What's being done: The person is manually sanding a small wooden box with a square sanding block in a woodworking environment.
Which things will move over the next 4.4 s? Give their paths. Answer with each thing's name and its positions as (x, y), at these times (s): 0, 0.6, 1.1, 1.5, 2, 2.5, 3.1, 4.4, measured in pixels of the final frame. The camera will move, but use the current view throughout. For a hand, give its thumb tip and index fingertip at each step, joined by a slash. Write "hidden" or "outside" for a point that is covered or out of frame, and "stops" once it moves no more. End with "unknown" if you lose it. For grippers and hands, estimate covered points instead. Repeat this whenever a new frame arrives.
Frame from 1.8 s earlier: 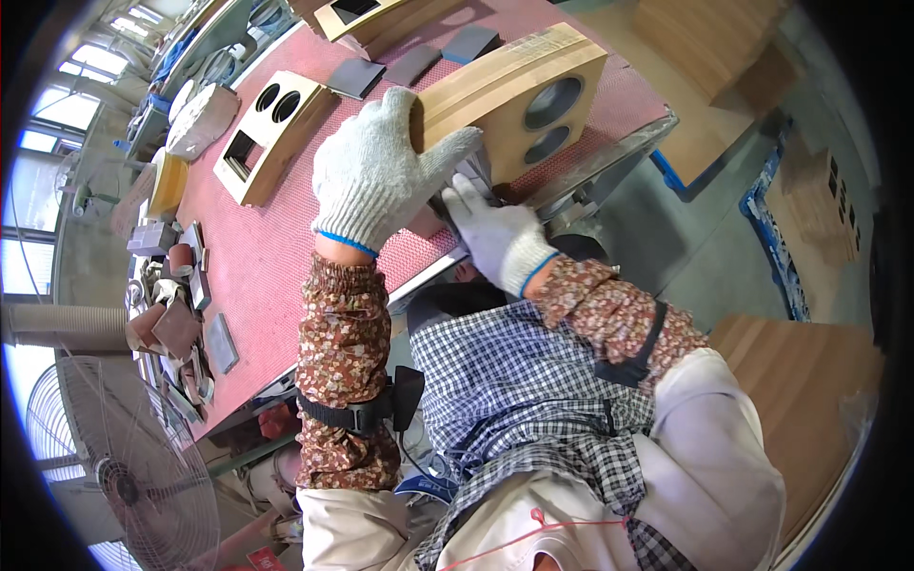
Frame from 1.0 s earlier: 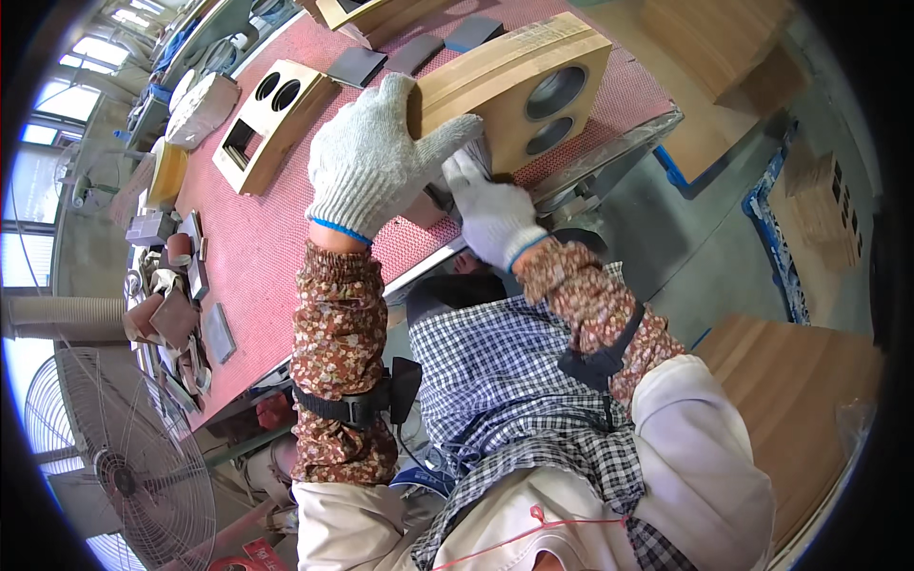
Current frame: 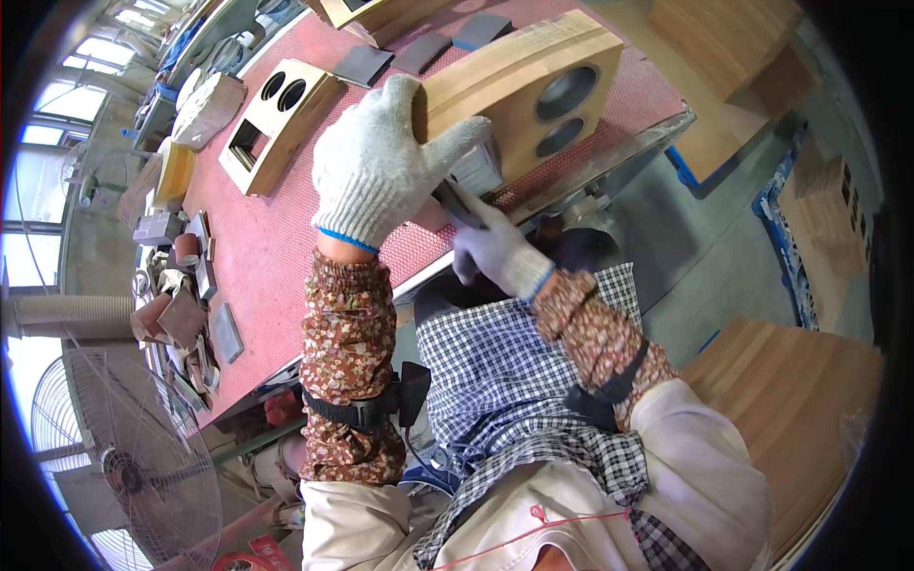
dark gray square sanding block: (458, 204) (453, 205) (460, 210) (450, 196) (491, 226) (470, 215) (455, 209) (445, 197)
right hand: (454, 237)/(445, 189) (482, 228)/(462, 178) (488, 224)/(471, 182) (474, 218)/(462, 169) (481, 241)/(487, 212) (476, 236)/(475, 182) (468, 229)/(450, 170) (464, 234)/(451, 192)

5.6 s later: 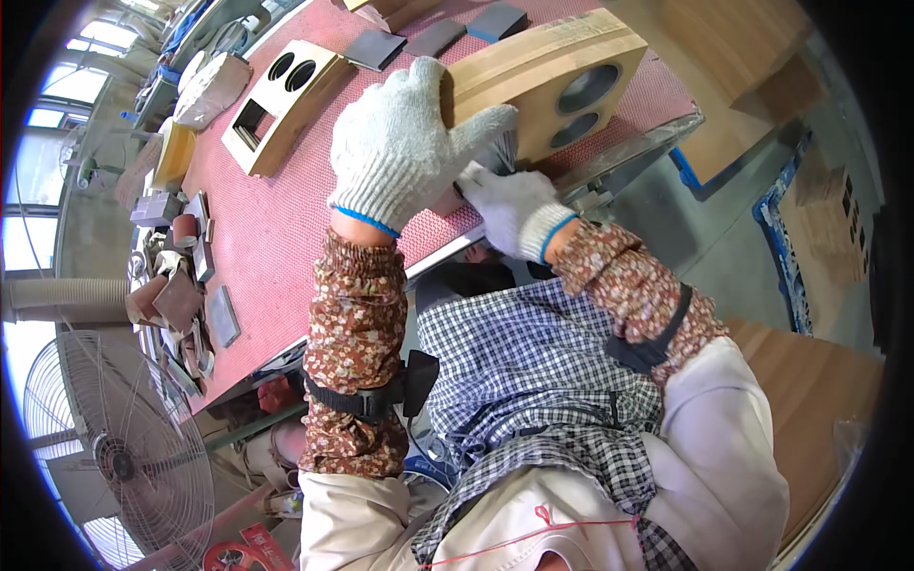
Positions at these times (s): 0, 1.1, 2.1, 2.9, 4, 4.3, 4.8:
right hand: (476, 198)/(472, 180) (468, 198)/(462, 175) (489, 195)/(471, 162) (484, 192)/(467, 154) (512, 223)/(504, 158) (503, 233)/(490, 165) (520, 203)/(508, 151)

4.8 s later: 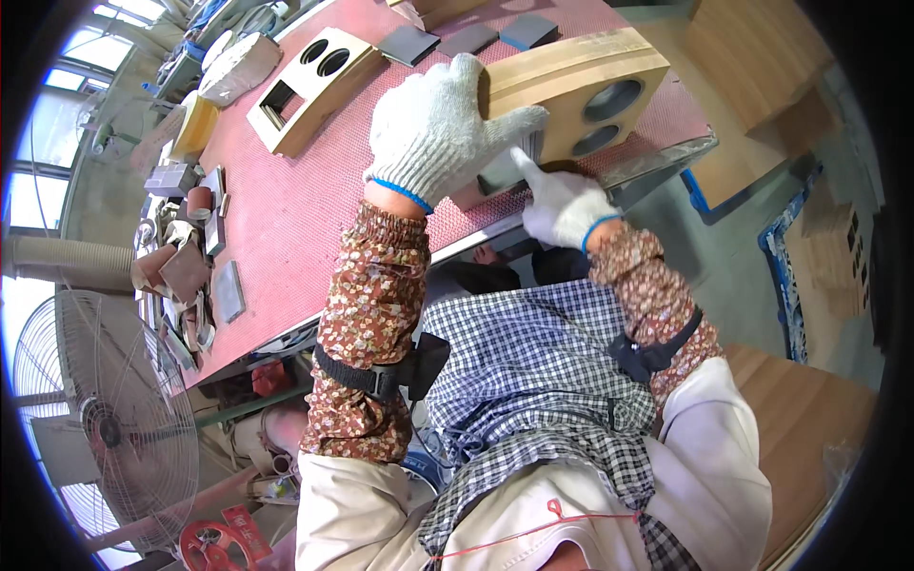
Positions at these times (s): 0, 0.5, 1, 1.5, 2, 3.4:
wooden box of stacked panels with two round holes and a rectangular cutout: (551, 114) (550, 113) (538, 117) (482, 96) (501, 79) (515, 94)
dark gray square sanding block: hidden (690, 130) (620, 70) outside outside (538, 167)
left hand: (537, 122)/(470, 84) (527, 117)/(465, 89) (528, 126)/(470, 94) (490, 180)/(441, 141) (499, 171)/(451, 131) (478, 52)/(494, 28)
right hand: (533, 208)/(525, 158) (682, 131)/(680, 116) (651, 71)/(630, 60) outside outside (544, 190)/(539, 135)

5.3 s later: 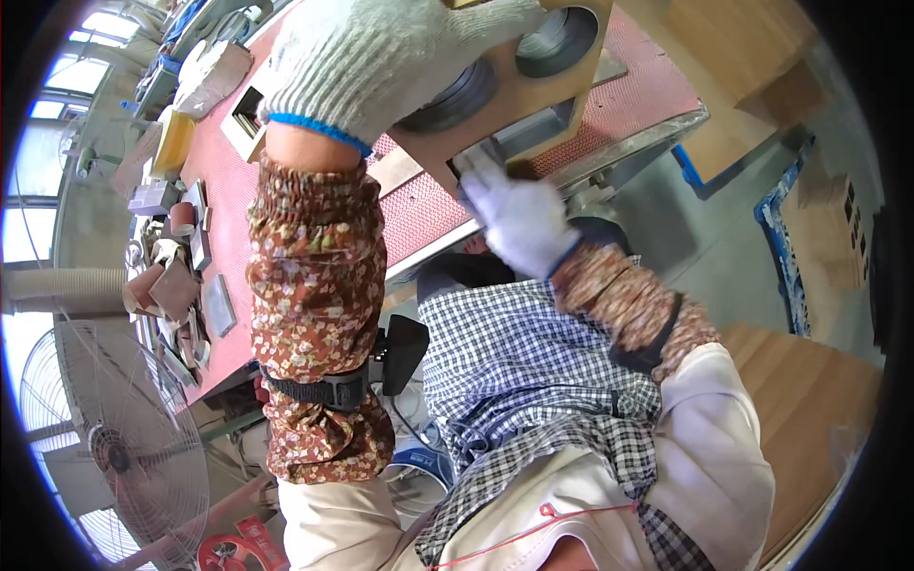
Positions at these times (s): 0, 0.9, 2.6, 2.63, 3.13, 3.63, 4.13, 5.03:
wooden box of stacked panels with two round holes and a rectangular cutout: (500, 83) (511, 88) (497, 62) stops
dark gray square sanding block: (470, 197) hidden (474, 200) (477, 199) (482, 190) (527, 150) (506, 157) (521, 142)
left hand: (526, 6)/outside (538, 2)/outside (542, 37)/(421, 12) (541, 36)/(421, 11) (539, 28)/(419, 6) (517, 29)/(423, 6) (501, 21)/(446, 6) (495, 24)/(411, 6)
right hand: (494, 204)/(464, 164) (515, 157)/(502, 135) (501, 216)/(467, 169) (512, 202)/(479, 156) (512, 201)/(488, 143) (534, 180)/(513, 116) (511, 185)/(495, 136) (525, 166)/(509, 116)

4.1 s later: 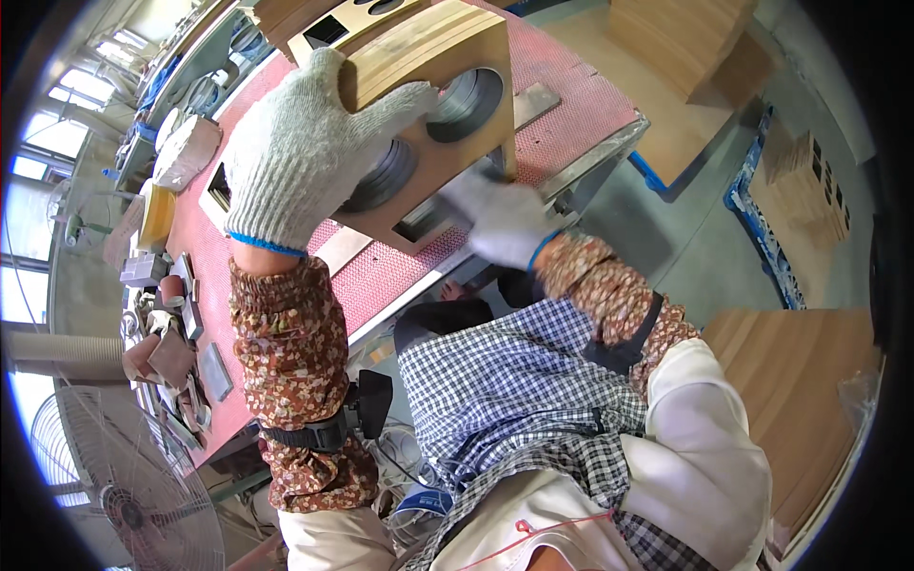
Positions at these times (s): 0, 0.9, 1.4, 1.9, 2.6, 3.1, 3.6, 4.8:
dark gray square sanding block: (456, 208) (467, 192) (466, 204) (433, 246) (460, 194) (445, 205) (431, 249) (434, 258)
left hand: (412, 96)/(368, 86) (407, 100)/(338, 93) (413, 100)/(346, 99) (423, 96)/(354, 92) (414, 100)/(345, 88) (426, 96)/(358, 85) (428, 97)/(358, 76) (443, 87)/(352, 90)
right hand: (464, 234)/(443, 190) (473, 214)/(453, 169) (483, 238)/(457, 182) (465, 250)/(430, 201) (468, 219)/(450, 189) (446, 223)/(431, 203) (456, 242)/(422, 203) (462, 259)/(427, 220)

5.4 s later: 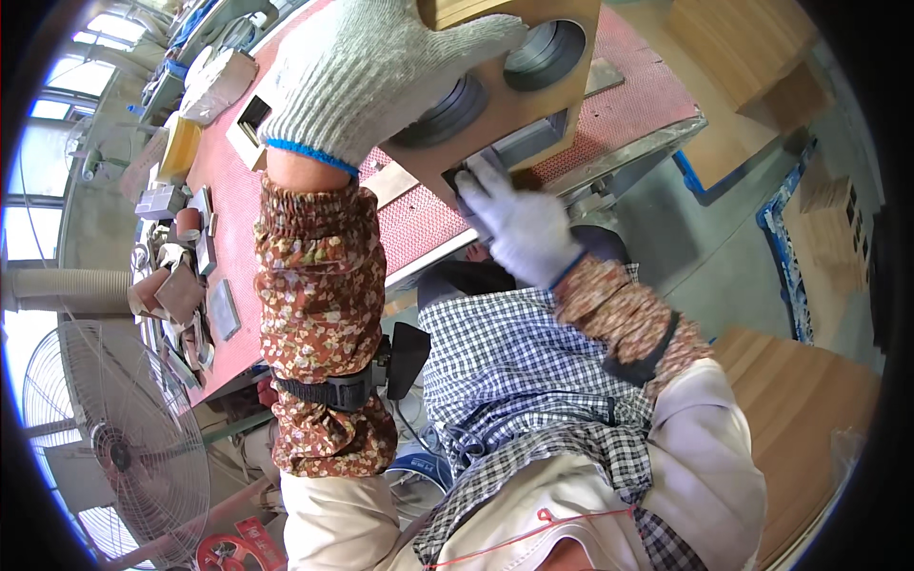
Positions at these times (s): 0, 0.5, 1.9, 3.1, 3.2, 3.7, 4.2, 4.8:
dark gray square sanding block: (473, 213) (493, 188) (473, 198) (470, 207) (509, 154) (472, 205) (473, 199) (487, 194)
left hand: (539, 34)/(427, 10) (537, 36)/(424, 11) (555, 39)/(445, 13) (498, 41)/(425, 8) (501, 37)/(421, 6) (506, 27)/(420, 8) (498, 34)/(418, 26) (538, 25)/(429, 17)
right hand: (499, 214)/(474, 166) (515, 194)/(497, 144) (506, 187)/(487, 149) (511, 208)/(491, 163) (517, 181)/(499, 133) (504, 205)/(476, 155) (516, 202)/(493, 155) (517, 201)/(494, 155)

